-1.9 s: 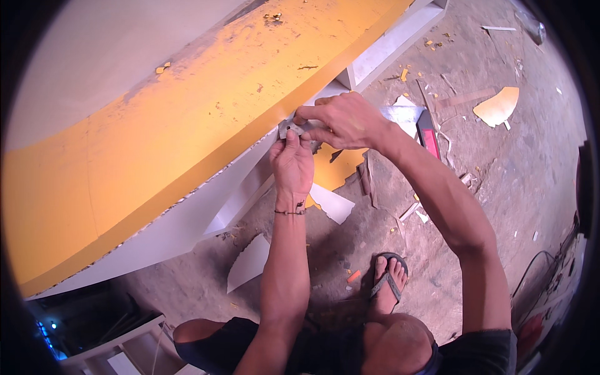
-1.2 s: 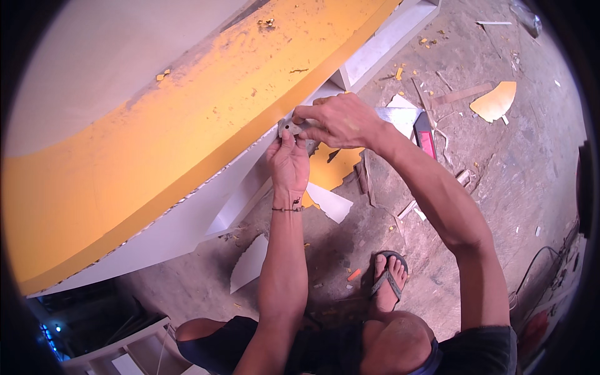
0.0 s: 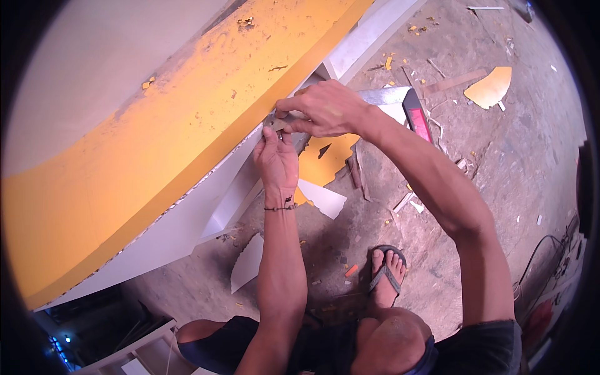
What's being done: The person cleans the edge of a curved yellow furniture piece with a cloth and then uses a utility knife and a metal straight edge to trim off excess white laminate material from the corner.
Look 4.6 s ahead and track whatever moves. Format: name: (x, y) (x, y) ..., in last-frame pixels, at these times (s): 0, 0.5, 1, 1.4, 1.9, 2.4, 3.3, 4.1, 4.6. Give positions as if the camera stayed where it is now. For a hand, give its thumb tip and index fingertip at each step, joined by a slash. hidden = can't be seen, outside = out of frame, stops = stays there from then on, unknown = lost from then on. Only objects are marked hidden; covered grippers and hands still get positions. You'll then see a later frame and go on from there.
steel try square with red and black handle: (370, 97) (375, 100) (369, 90) (371, 95) (381, 111) (336, 206) (407, 283) stops
left hand: (264, 127)/(272, 115) (267, 124)/(272, 116) (265, 125)/(273, 113) (268, 125)/(270, 116) (258, 125)/(266, 109) (254, 125)/(261, 118) (261, 108)/(265, 108) stops
right hand: (291, 128)/(289, 112) (293, 127)/(290, 109) (290, 125)/(284, 107) (290, 127)/(286, 109) (297, 128)/(294, 110) (342, 208)/(345, 192) (354, 265)/(356, 248) (352, 274)/(353, 257) (349, 275)/(351, 256)

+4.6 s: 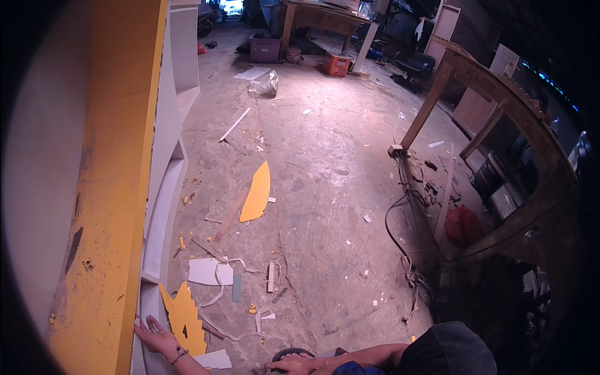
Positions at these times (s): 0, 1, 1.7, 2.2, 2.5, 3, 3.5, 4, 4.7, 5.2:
steel try square with red and black handle: (324, 353) (323, 354) (324, 354) (320, 355) (285, 369) (212, 326) (203, 300) (190, 285) (185, 279) (184, 280)
left hand: (130, 322)/(134, 320) (138, 323)/(139, 312) (136, 325)/(134, 312) (141, 335)/(134, 317) (145, 326)/(139, 306) (143, 331)/(145, 322) (133, 326)/(137, 313) stops
right hand: outside/(271, 374) outside/(272, 374) outside/(269, 373) outside/(269, 371) outside/(277, 367) (205, 334)/(203, 325) (158, 328)/(154, 317) (154, 323)/(147, 312) stops

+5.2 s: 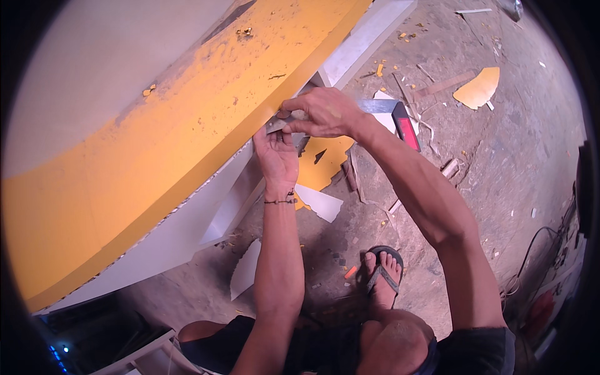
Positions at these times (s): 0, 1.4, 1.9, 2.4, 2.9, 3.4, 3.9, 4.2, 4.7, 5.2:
steel try square with red and black handle: (367, 107) (359, 147) (354, 232) (349, 248) (354, 249) (294, 254) (183, 292) (192, 290) (192, 285) (192, 273)
left hand: (256, 122)/(269, 110) (286, 125)/(293, 127) (260, 173)/(225, 161) (291, 160)/(256, 132) (258, 193)/(226, 156) (196, 263)/(169, 245) (124, 263)/(112, 275) (124, 260)/(111, 274) (120, 273)/(110, 271) (131, 262)/(112, 268)
right hand: (289, 130)/(287, 115) (348, 146)/(349, 136) (352, 182)/(339, 182) (345, 204)/(335, 209) (370, 194)/(355, 203) (218, 226)/(218, 208) (156, 287)/(142, 267) (150, 288)/(141, 267) (143, 279)/(136, 261) (143, 273)/(136, 254)

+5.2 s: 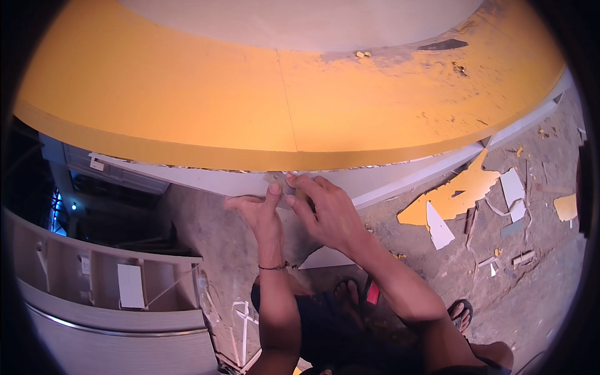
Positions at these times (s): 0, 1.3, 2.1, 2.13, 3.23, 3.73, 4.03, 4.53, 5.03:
steel try square with red and black handle: (342, 228) (366, 218) (379, 213) (379, 212) (390, 208) (398, 209) (399, 204) (404, 205) (409, 203)
left hand: (278, 184)/(237, 177) (297, 181)/(245, 180) (313, 181)/(240, 181) (313, 180)/(240, 181) (324, 181)/(243, 199) (332, 182)/(250, 199) (335, 179)/(253, 197) (341, 179)/(257, 196) (347, 180)/(262, 194)
right hand: (294, 202)/(295, 180) (314, 197)/(315, 179) (325, 197)/(326, 179) (325, 195)/(326, 178) (342, 196)/(341, 177) (353, 197)/(352, 180) (355, 190)/(354, 174) (361, 191)/(360, 175) (366, 191)/(365, 176)

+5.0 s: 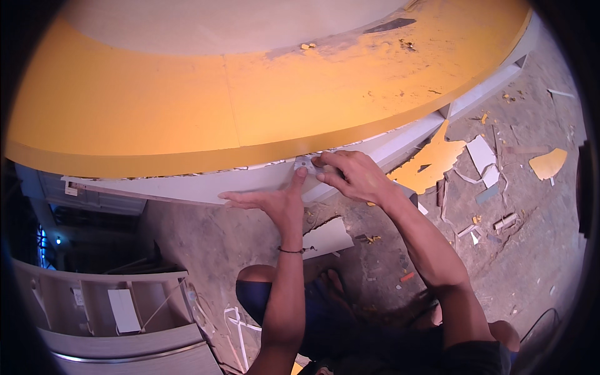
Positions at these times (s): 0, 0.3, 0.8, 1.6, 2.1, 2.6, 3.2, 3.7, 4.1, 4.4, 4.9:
steel try square with red and black handle: (369, 182) (375, 183) (377, 183) (381, 182) (386, 181) (390, 180) (394, 177) (402, 175) stops
right hand: (323, 176)/(320, 161) (328, 178)/(326, 163) (328, 176)/(327, 162) (331, 173)/(332, 161) (336, 173)/(337, 160) (342, 172)/(344, 160) (346, 170)/(348, 158) (353, 168)/(355, 157) (352, 169)/(353, 157) (353, 167)/(355, 156) (358, 167)/(358, 153)

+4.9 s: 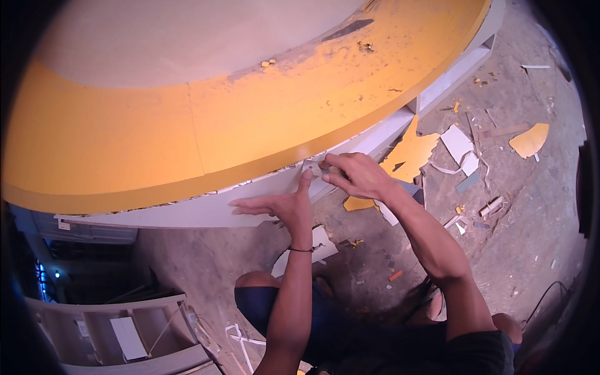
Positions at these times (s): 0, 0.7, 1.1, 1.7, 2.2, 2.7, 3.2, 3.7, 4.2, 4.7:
steel try square with red and black handle: (375, 181) (381, 180) (381, 177) (387, 178) (383, 175) (387, 174) (406, 219) (404, 198) (406, 186) (421, 178)
left hand: (306, 170)/(234, 203) (306, 165)/(235, 198) (306, 164)/(236, 200) (315, 164)/(245, 197) (314, 161)/(247, 199) (321, 158)/(253, 198) (324, 179)/(301, 160) (357, 177)/(358, 151) (338, 152)/(346, 152) (351, 147)/(357, 149)
right hand: (325, 178)/(325, 164) (325, 175)/(327, 163) (324, 174)/(325, 162) (331, 173)/(332, 160) (331, 170)/(333, 158) (339, 170)/(340, 156) (419, 166)/(407, 169) (380, 166)/(382, 155) (349, 161)/(351, 149) (362, 157)/(364, 146)

